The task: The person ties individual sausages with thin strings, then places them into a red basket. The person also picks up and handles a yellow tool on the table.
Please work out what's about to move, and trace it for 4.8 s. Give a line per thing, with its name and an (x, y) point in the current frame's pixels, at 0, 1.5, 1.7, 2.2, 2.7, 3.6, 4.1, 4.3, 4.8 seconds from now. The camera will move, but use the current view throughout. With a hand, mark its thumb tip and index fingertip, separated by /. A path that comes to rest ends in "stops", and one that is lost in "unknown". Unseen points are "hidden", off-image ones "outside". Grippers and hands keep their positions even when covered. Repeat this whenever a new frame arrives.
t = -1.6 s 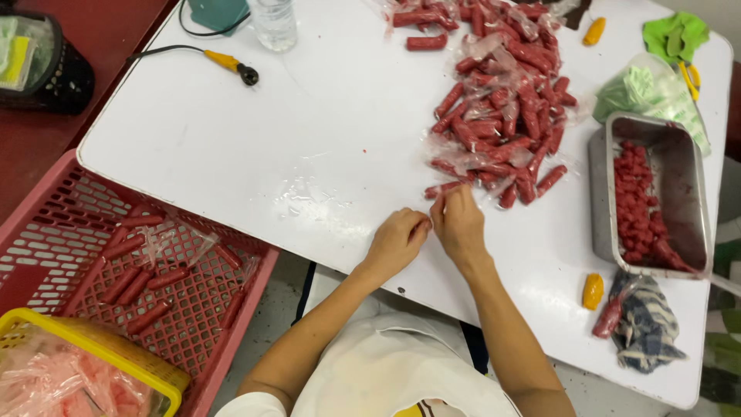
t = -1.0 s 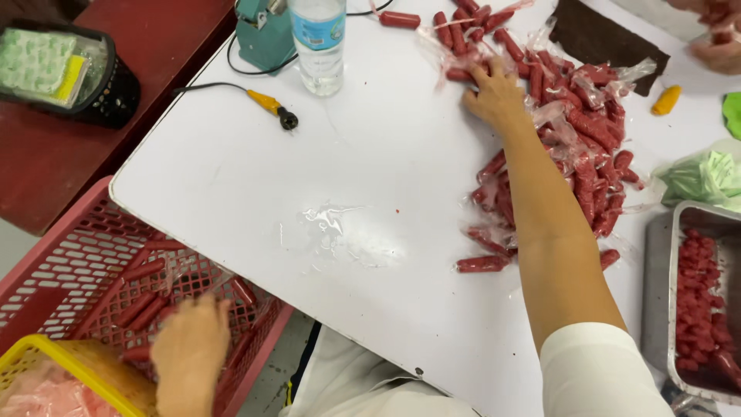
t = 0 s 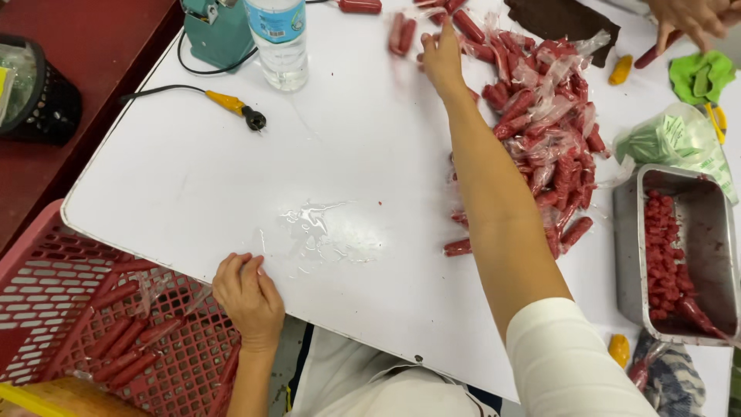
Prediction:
red wrapped sausage: hidden (416, 296) (405, 311) (450, 351) (456, 306) (474, 340) (462, 312) (461, 310) (482, 322)
left hand: (254, 269)/(258, 257) (451, 286)/(450, 236) (448, 305)/(435, 277) (480, 344)/(486, 364) (473, 318)/(471, 304) (481, 334)/(480, 332) (462, 323)/(465, 328) (466, 327)/(469, 333) (493, 326)/(494, 324)
right hand: (427, 33)/(448, 15) (483, 299)/(472, 278) (457, 285)/(448, 278) (452, 266)/(454, 275) (487, 322)/(485, 331) (490, 330)/(487, 324) (478, 326)/(470, 320) (470, 310)/(466, 307) (512, 268)/(511, 277)

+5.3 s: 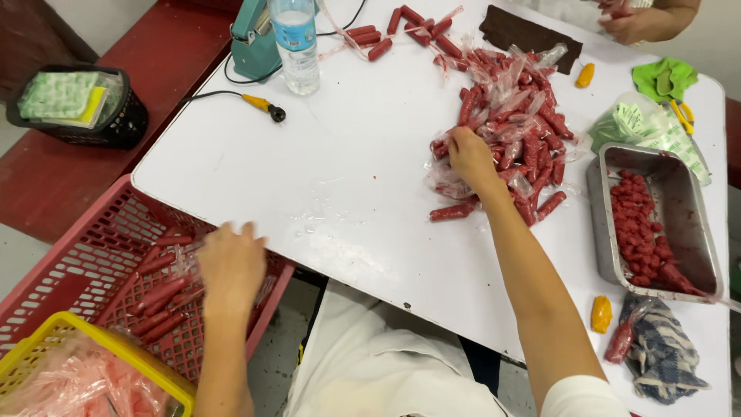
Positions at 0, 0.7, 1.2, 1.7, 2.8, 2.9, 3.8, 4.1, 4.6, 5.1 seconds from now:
red wrapped sausage: (442, 147) (445, 298) (402, 258) (484, 250) (378, 225) (398, 276) (424, 281) (405, 267) (442, 259) (423, 251)
left hand: (262, 243)/(248, 232) (490, 265)/(486, 290) (402, 230)/(423, 239) (482, 244)/(482, 249) (409, 247)/(412, 245) (404, 280)/(407, 277) (432, 255)/(429, 255) (413, 243)/(412, 243) (449, 256)/(446, 256) (440, 254)/(433, 247)
right hand: (449, 141)/(453, 141) (504, 221)/(499, 214) (453, 222)/(445, 192) (490, 249)/(499, 251) (445, 251)/(435, 247) (435, 259)/(426, 255) (441, 264)/(436, 252) (425, 250)/(419, 237) (451, 241)/(447, 241) (438, 241)/(432, 236)

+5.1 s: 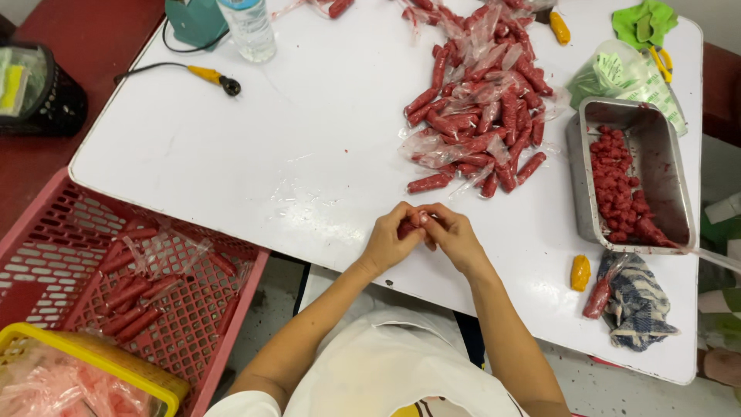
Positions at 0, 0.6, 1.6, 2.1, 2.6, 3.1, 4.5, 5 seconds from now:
red wrapped sausage: (406, 227) (410, 209) (165, 298) stops
red wrapped sausage: hidden hidden (424, 135) (450, 265) (404, 193) (410, 251) (435, 245) (182, 257)
red wrapped sausage: hidden hidden hidden hidden hidden hidden (491, 186) (472, 174)
left hand: (425, 231)/(416, 224) (415, 198)/(415, 194) (424, 164)/(423, 132) (465, 222)/(474, 239) (385, 216)/(383, 205) (417, 232)/(416, 226) (443, 245)/(443, 246) (288, 234)/(280, 220)
right hand: (422, 218)/(415, 213) (426, 184)/(418, 185) (443, 157)/(430, 147) (460, 168)/(449, 166) (400, 211)/(400, 216) (435, 228)/(421, 231) (462, 220)/(455, 224) (471, 182)/(473, 186)

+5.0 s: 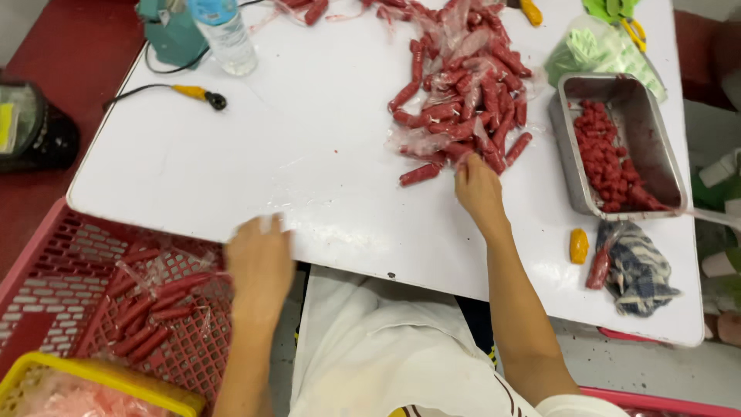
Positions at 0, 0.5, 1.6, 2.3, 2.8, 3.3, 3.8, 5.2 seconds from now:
red wrapped sausage: (461, 156) (460, 270) (442, 222) (413, 219) (454, 231) (134, 314) stops
red wrapped sausage: hidden hidden hidden hidden hidden (529, 87) (487, 163) (412, 221)
left hand: (287, 233)/(277, 220) (487, 234)/(490, 252) (433, 224)/(428, 225) (403, 216)/(405, 217) (455, 231)/(460, 233) (247, 243)/(253, 235) (483, 172)/(482, 142) (413, 226)/(416, 216)
right hand: (461, 166)/(464, 170) (497, 203)/(490, 206) (446, 232)/(438, 223) (416, 217)/(409, 213) (475, 199)/(469, 209) (523, 107)/(524, 102) (525, 149)/(519, 141) (431, 219)/(430, 227)

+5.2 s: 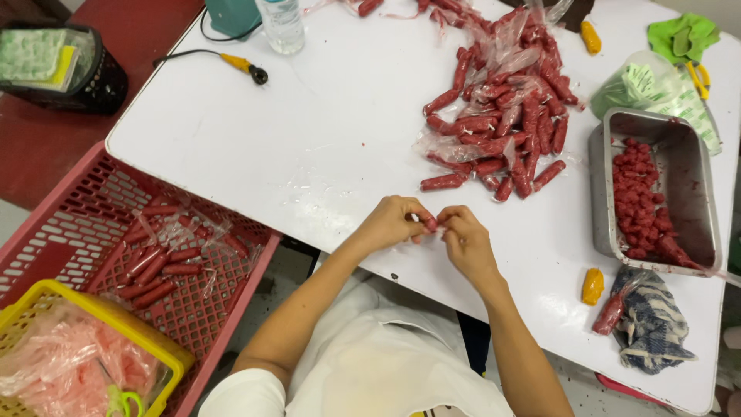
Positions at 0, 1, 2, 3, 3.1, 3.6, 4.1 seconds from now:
red wrapped sausage: (426, 226) (425, 256) (465, 242) (199, 285) stops
red wrapped sausage: hidden hidden hidden (431, 268) (446, 290) (404, 211) (412, 235)
left hand: (426, 232)/(431, 223) (442, 228)/(438, 229) (463, 239)/(457, 243) (458, 244)/(461, 255) (477, 259)/(476, 276) (405, 222)/(406, 224) (417, 238)/(418, 229)
right hand: (446, 228)/(443, 236) (448, 228)/(446, 218) (484, 223)/(475, 227) (488, 213)/(484, 206) (502, 222)/(503, 215) (424, 239)/(414, 209) (421, 244)/(425, 241)

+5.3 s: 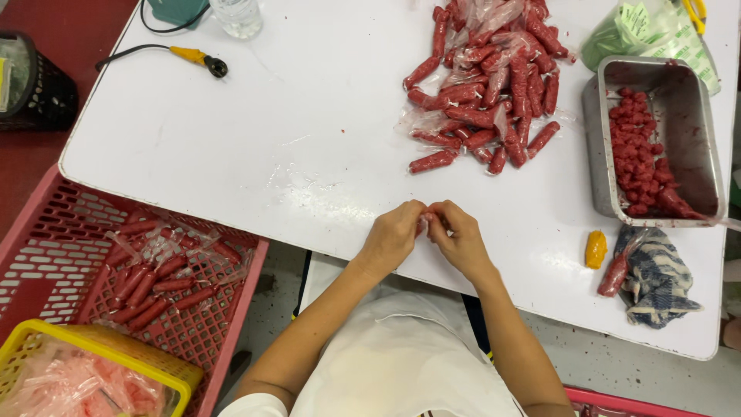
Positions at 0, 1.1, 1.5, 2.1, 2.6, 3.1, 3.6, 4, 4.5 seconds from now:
red wrapped sausage: (426, 220) (159, 242) stops
red wrapped sausage: (432, 161) (384, 182) (456, 265) (381, 207) (436, 229) (438, 247) (417, 214) (448, 215) (429, 216)
left hand: (419, 214)/(423, 219) (343, 191)/(340, 171) (485, 240)/(490, 257) (375, 207)/(375, 209) (436, 231)/(436, 220) (436, 223)/(433, 222) (412, 206)/(411, 211) (443, 208)/(442, 213) (433, 210)/(436, 214)
right hand: (429, 217)/(425, 215) (435, 156)/(432, 153) (527, 189)/(523, 190) (400, 221)/(398, 220) (447, 235)/(443, 236) (447, 227)/(447, 207) (419, 210)/(412, 202) (446, 205)/(444, 204) (465, 162)/(457, 173)

